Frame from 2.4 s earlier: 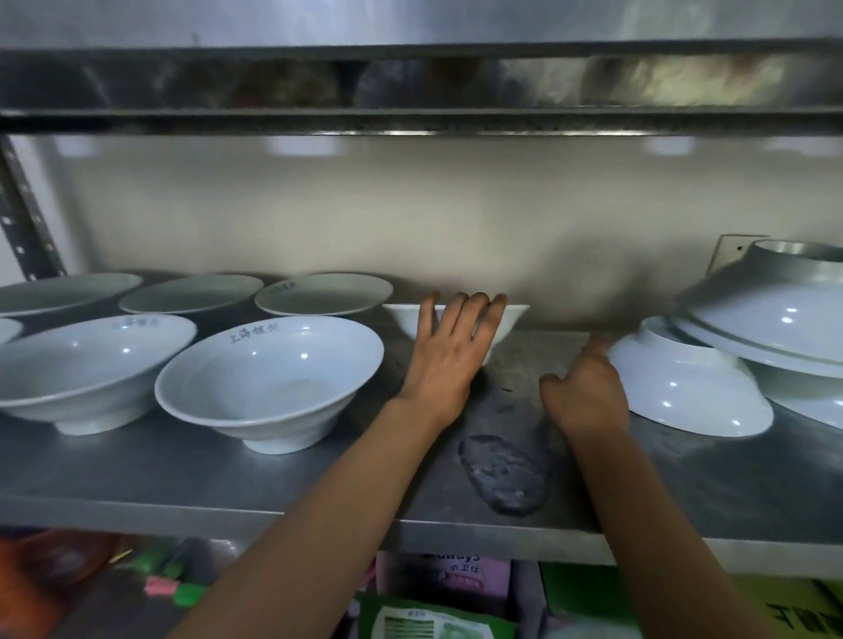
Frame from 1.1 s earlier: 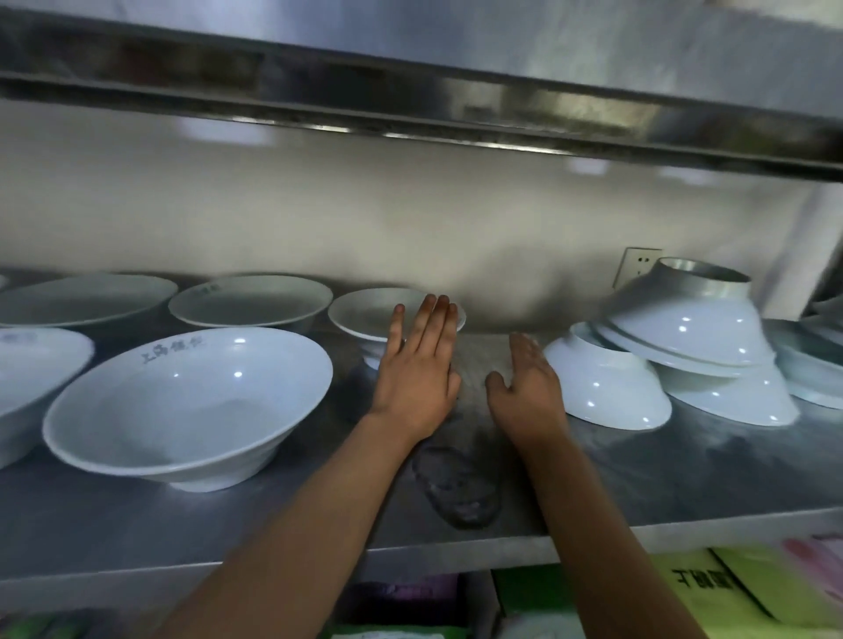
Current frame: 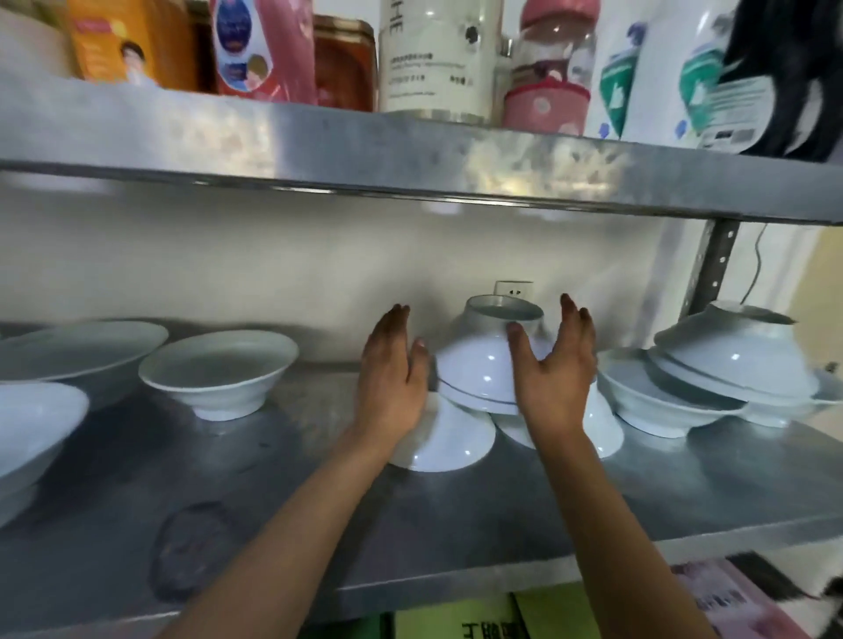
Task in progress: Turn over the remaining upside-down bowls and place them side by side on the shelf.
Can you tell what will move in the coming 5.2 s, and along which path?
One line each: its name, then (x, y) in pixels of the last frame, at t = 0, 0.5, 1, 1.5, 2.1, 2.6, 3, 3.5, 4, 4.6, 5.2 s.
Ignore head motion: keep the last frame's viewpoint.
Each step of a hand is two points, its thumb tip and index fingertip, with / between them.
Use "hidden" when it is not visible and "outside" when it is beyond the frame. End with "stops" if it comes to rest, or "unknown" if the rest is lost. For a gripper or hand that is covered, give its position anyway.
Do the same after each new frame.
white ceramic bowl: (493, 348) (493, 348) (491, 342) (490, 344) (493, 339) (434, 327) (297, 327) (231, 427) (203, 473) (182, 467) (169, 470)
left hand: (418, 340)/(403, 311) (422, 367)/(408, 335) (429, 375)/(422, 346) (437, 370)/(425, 345) (431, 352)/(425, 337) (340, 322)/(372, 329) (253, 341)/(233, 334) (253, 470)/(193, 385) (248, 534)/(225, 448) (189, 534)/(190, 493) (377, 485)/(359, 435)
right hand: (517, 321)/(567, 295) (502, 349)/(560, 328) (478, 372)/(554, 330) (481, 368)/(536, 337) (484, 368)/(551, 322) (413, 398)/(504, 303) (334, 426)/(379, 321) (348, 452)/(346, 409) (349, 463)/(347, 434) (350, 463)/(347, 440) (454, 414)/(440, 391)

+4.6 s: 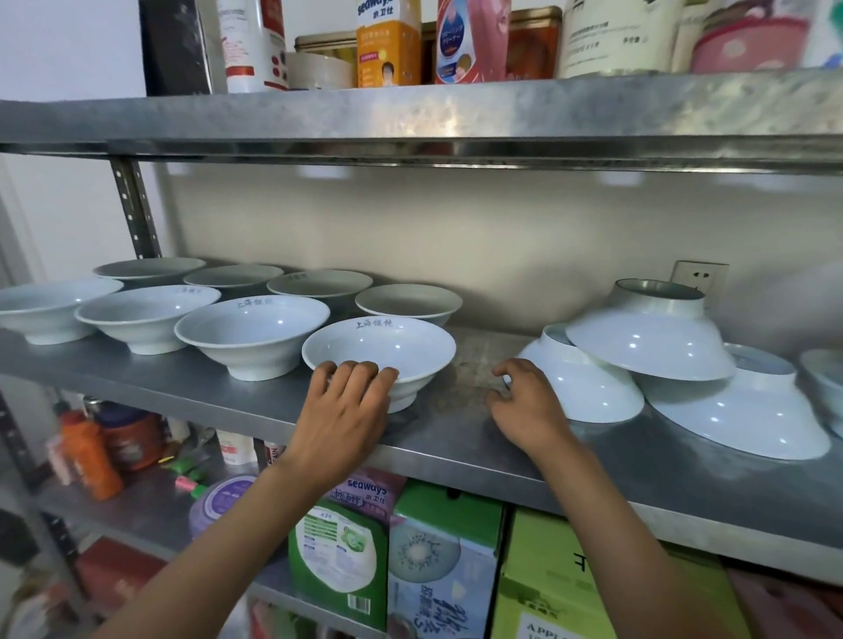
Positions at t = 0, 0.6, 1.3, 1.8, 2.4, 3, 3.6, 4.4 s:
white ceramic bowl: (651, 331) (651, 331) (646, 328) (636, 326) (639, 321) (625, 269) (550, 237) (569, 278)
left hand: (380, 396)/(384, 370) (511, 393)/(502, 356) (578, 348)/(574, 328) (554, 349)/(551, 326) (552, 342)/(551, 326) (563, 260)/(531, 269) (533, 263)/(458, 231) (540, 327)/(537, 261)
right hand: (492, 391)/(492, 374) (592, 359)/(581, 336) (666, 324)/(703, 291) (644, 316)/(677, 296) (658, 304)/(681, 290) (626, 307)/(647, 284) (573, 300)/(618, 242) (593, 365)/(613, 339)

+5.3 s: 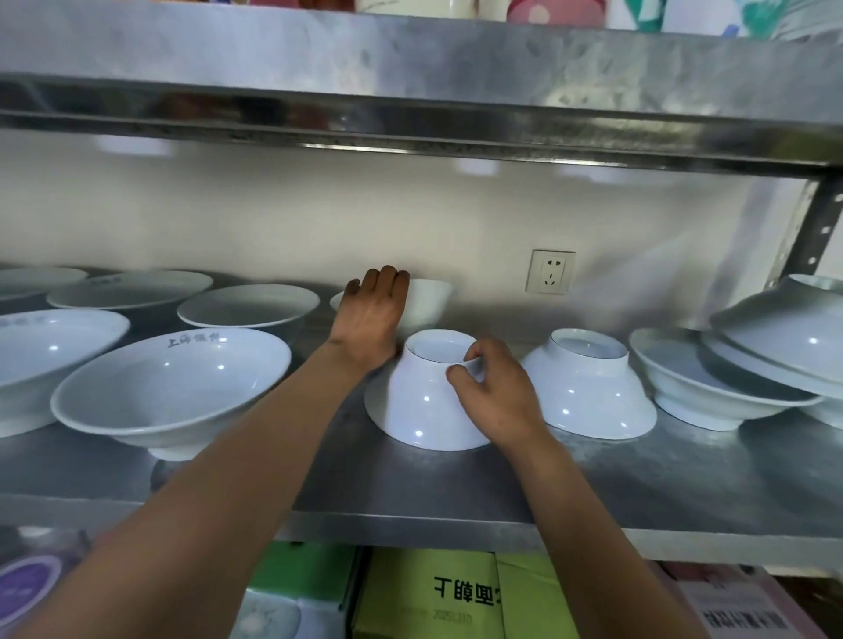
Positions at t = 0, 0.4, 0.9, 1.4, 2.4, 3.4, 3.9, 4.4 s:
white ceramic bowl: (402, 304) (402, 326) (385, 321) (377, 315) stops
white ceramic bowl: (429, 393) (444, 412) (445, 411) (446, 415) (429, 380) (380, 376) (375, 406) (379, 404)
left hand: (371, 343)/(390, 296) (368, 350)/(392, 305) (369, 361)/(390, 320) (386, 371)/(394, 343) (380, 319)/(370, 326) (378, 409)/(370, 333) (348, 454)/(371, 395) (381, 469)/(371, 400)
right hand: (457, 366)/(467, 364) (496, 354)/(489, 372) (485, 361)/(489, 369) (469, 355)/(481, 345) (417, 389)/(439, 371) (507, 414)/(511, 355) (501, 438)/(476, 404) (495, 442)/(470, 415)

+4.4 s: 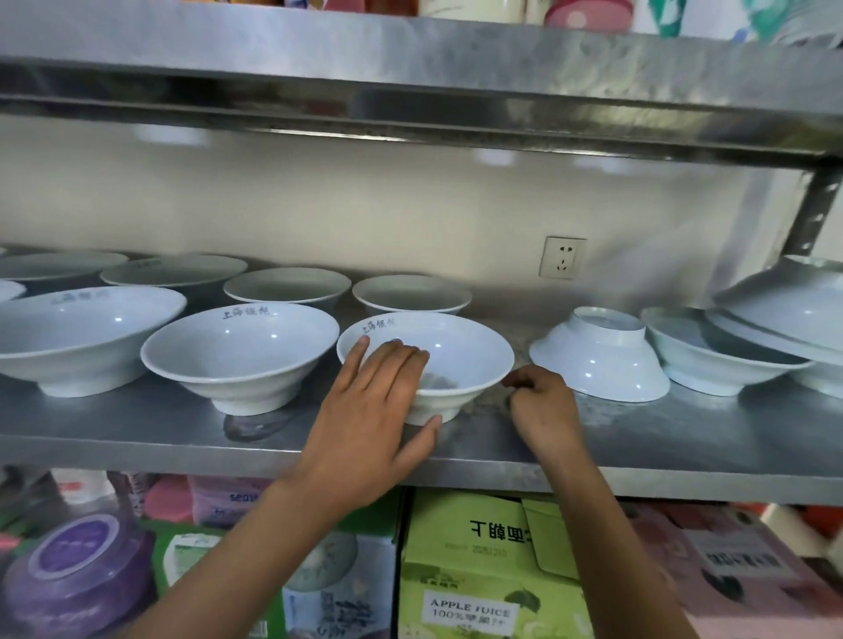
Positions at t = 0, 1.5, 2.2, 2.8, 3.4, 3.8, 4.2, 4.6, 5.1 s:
white ceramic bowl: (428, 361) (448, 362) stops
white ceramic bowl: (601, 354) (601, 354) (611, 356) (612, 334) (591, 323) (592, 300) (597, 288) (590, 320) (580, 317)
left hand: (434, 414)/(421, 358) (557, 324)/(545, 300) (556, 322)/(538, 319) (572, 305)/(550, 321) (560, 303)/(509, 298) (592, 309)/(533, 279) (608, 332)/(591, 269) (561, 353)/(602, 293) (561, 352)/(585, 317)
right hand: (525, 401)/(500, 378) (596, 335)/(610, 304) (600, 343)/(596, 333) (595, 338)/(583, 327) (594, 338)/(595, 312) (592, 341)/(622, 293) (597, 356)/(621, 312) (635, 375)/(628, 357) (633, 372)/(628, 358)

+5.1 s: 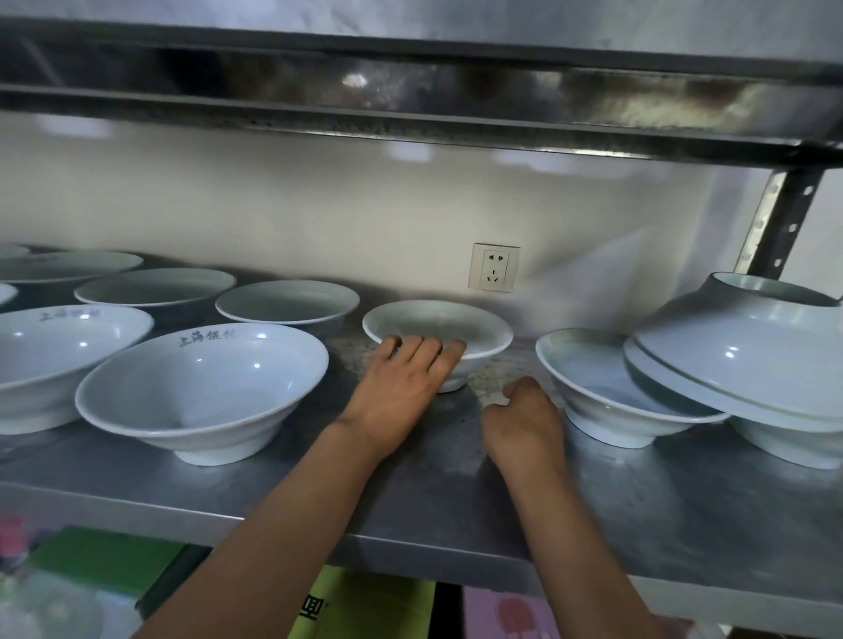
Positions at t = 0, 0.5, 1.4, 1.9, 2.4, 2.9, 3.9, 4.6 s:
white ceramic bowl: (437, 339) (428, 331) (424, 327) (420, 315) stops
white ceramic bowl: (751, 335) (751, 335) (751, 335) (751, 335) (724, 336) (718, 336) (506, 362) (476, 372)
left hand: (415, 380)/(452, 339) (406, 369)/(419, 326) (436, 396)/(456, 323) (559, 397)/(558, 310) (577, 418)/(573, 343) (574, 415)/(572, 343) (451, 331)/(452, 343) (418, 423)/(430, 320)
right hand: (501, 410)/(508, 391) (494, 410)/(503, 391) (512, 403)/(496, 350) (764, 333)/(786, 289) (728, 320)/(783, 297) (746, 306)/(781, 297) (510, 402)/(535, 378) (556, 440)/(560, 386)

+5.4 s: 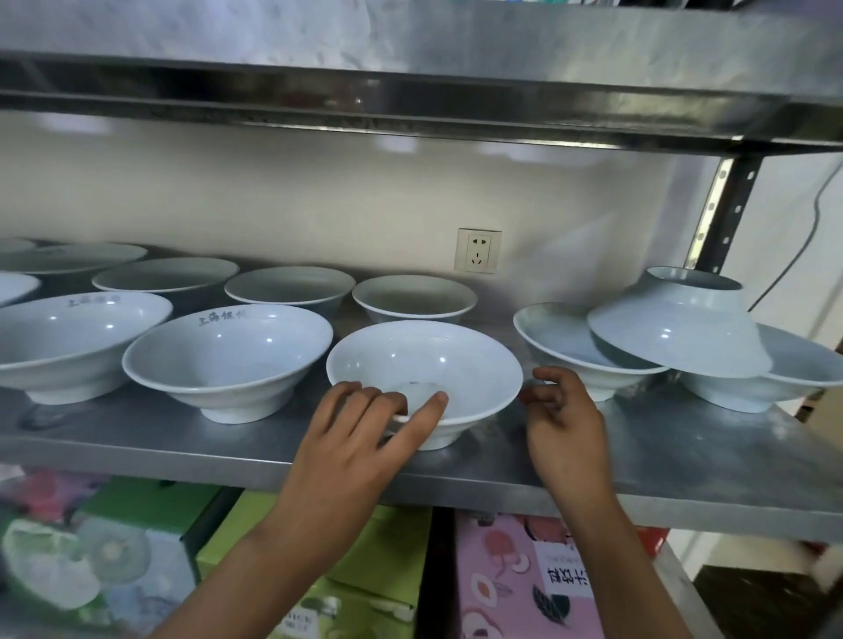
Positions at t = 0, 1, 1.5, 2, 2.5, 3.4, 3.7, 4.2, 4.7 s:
white ceramic bowl: (681, 323) (681, 323) (672, 322) (689, 320) (714, 364) (737, 420) (747, 475) (726, 476) (656, 428)
left hand: (357, 440)/(420, 384) (633, 439)/(635, 360) (635, 370)/(618, 308) (638, 350)/(612, 299) (708, 315)/(614, 318) (708, 523)/(727, 431) (826, 574)/(746, 444) (738, 501)/(677, 391) (681, 454)/(631, 377)
right hand: (534, 407)/(528, 375) (721, 330)/(739, 296) (681, 294)/(700, 282) (709, 301)/(735, 292) (715, 411)/(775, 385) outside outside outside/(833, 434) (766, 450)/(751, 398)

